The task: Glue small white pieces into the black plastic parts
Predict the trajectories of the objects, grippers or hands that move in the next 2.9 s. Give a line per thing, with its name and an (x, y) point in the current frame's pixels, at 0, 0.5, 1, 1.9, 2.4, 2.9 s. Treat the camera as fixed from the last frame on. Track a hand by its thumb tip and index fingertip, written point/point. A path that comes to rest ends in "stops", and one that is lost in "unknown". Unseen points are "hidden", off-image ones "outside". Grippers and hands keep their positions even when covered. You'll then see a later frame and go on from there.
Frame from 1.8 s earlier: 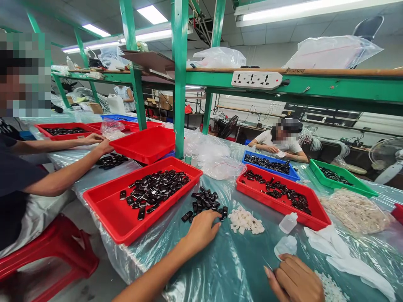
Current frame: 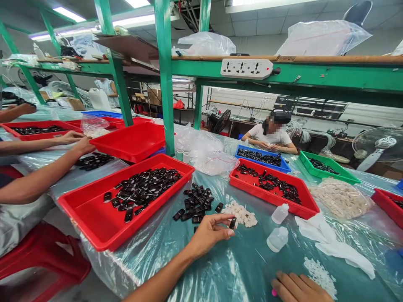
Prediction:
black plastic part: (232, 223) (230, 235) (234, 239) stops
pink-handled needle tool: (282, 256) (284, 240) (276, 254) (267, 264) (266, 269) (265, 274)
left hand: (237, 232)/(236, 218) (234, 241)/(242, 230) (236, 246)/(245, 236) (233, 247)/(243, 239) (236, 247)/(242, 238) (236, 248)/(242, 238)

